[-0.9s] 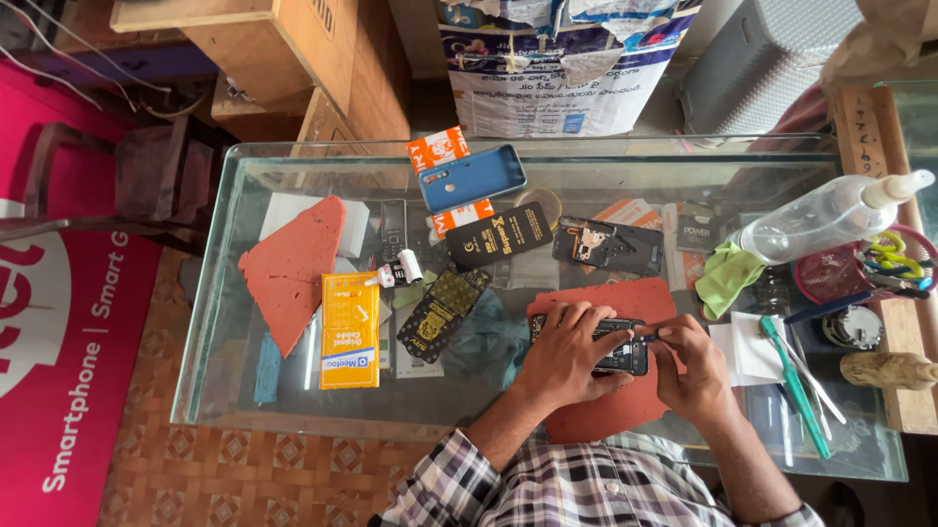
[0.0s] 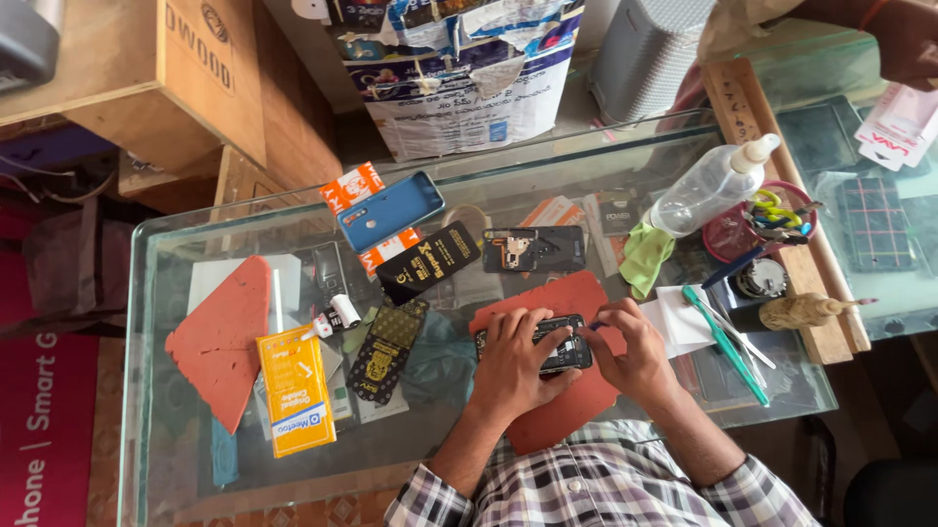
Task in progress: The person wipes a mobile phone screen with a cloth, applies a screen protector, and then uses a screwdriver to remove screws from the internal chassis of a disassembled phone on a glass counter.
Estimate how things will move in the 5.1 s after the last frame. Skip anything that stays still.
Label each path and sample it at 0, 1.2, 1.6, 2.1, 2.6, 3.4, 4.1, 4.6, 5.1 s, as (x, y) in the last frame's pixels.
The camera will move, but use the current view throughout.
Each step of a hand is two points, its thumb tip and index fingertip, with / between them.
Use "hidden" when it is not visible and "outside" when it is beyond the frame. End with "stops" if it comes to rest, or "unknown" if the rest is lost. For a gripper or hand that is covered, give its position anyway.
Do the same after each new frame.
blue screwdriver: (598, 325) (597, 323) (621, 310) (646, 305) (622, 309) (613, 296) (621, 298) stops
bunch of banknotes: hidden hidden hidden (842, 181) (842, 181) (842, 181) (632, 181) (669, 202) (793, 334)
left hand: (578, 373)/(566, 329) (583, 368)/(570, 325) (578, 337)/(576, 325) (574, 318)/(568, 310) (550, 255)/(552, 238) (583, 387)/(554, 325) (582, 380)/(562, 329) (581, 378)/(562, 328) (577, 370)/(551, 323)
right hand: (587, 336)/(601, 312) (596, 332)/(610, 306) (621, 320)/(645, 295) (639, 316)/(670, 290) (620, 325)/(618, 308) (614, 314)/(618, 286) (701, 167)/(666, 166) (728, 185)/(727, 176) (858, 283)/(869, 271)

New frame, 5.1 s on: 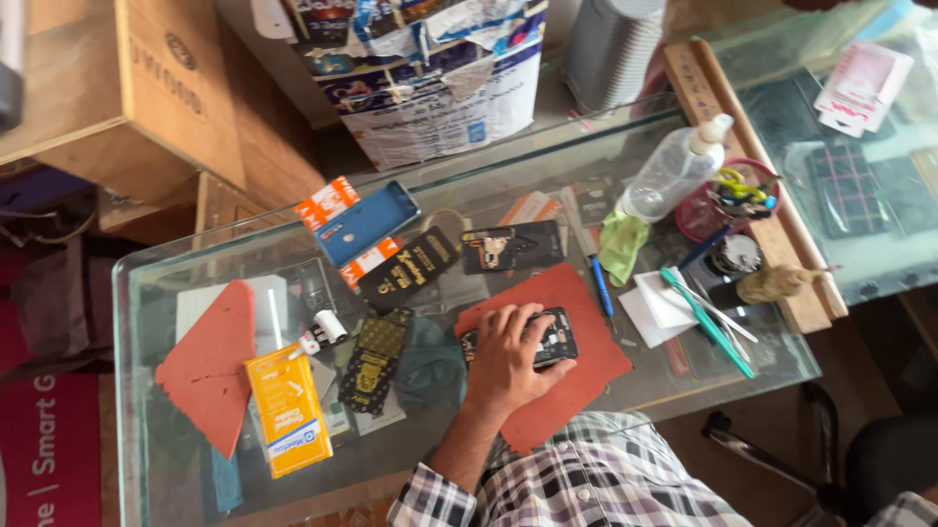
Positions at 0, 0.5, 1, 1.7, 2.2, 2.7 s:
bunch of banknotes: (781, 325) (851, 394) (851, 408) (850, 430) hidden hidden
left hand: (573, 365)/(547, 318) (579, 365)/(555, 319) (590, 362)/(568, 317) (595, 362)/(569, 317) (596, 356)/(572, 310) (592, 354)/(568, 309)
right hand: (852, 275)/(863, 262) (791, 351)/(777, 325) (773, 364)/(770, 330) (773, 388)/(781, 349) unknown

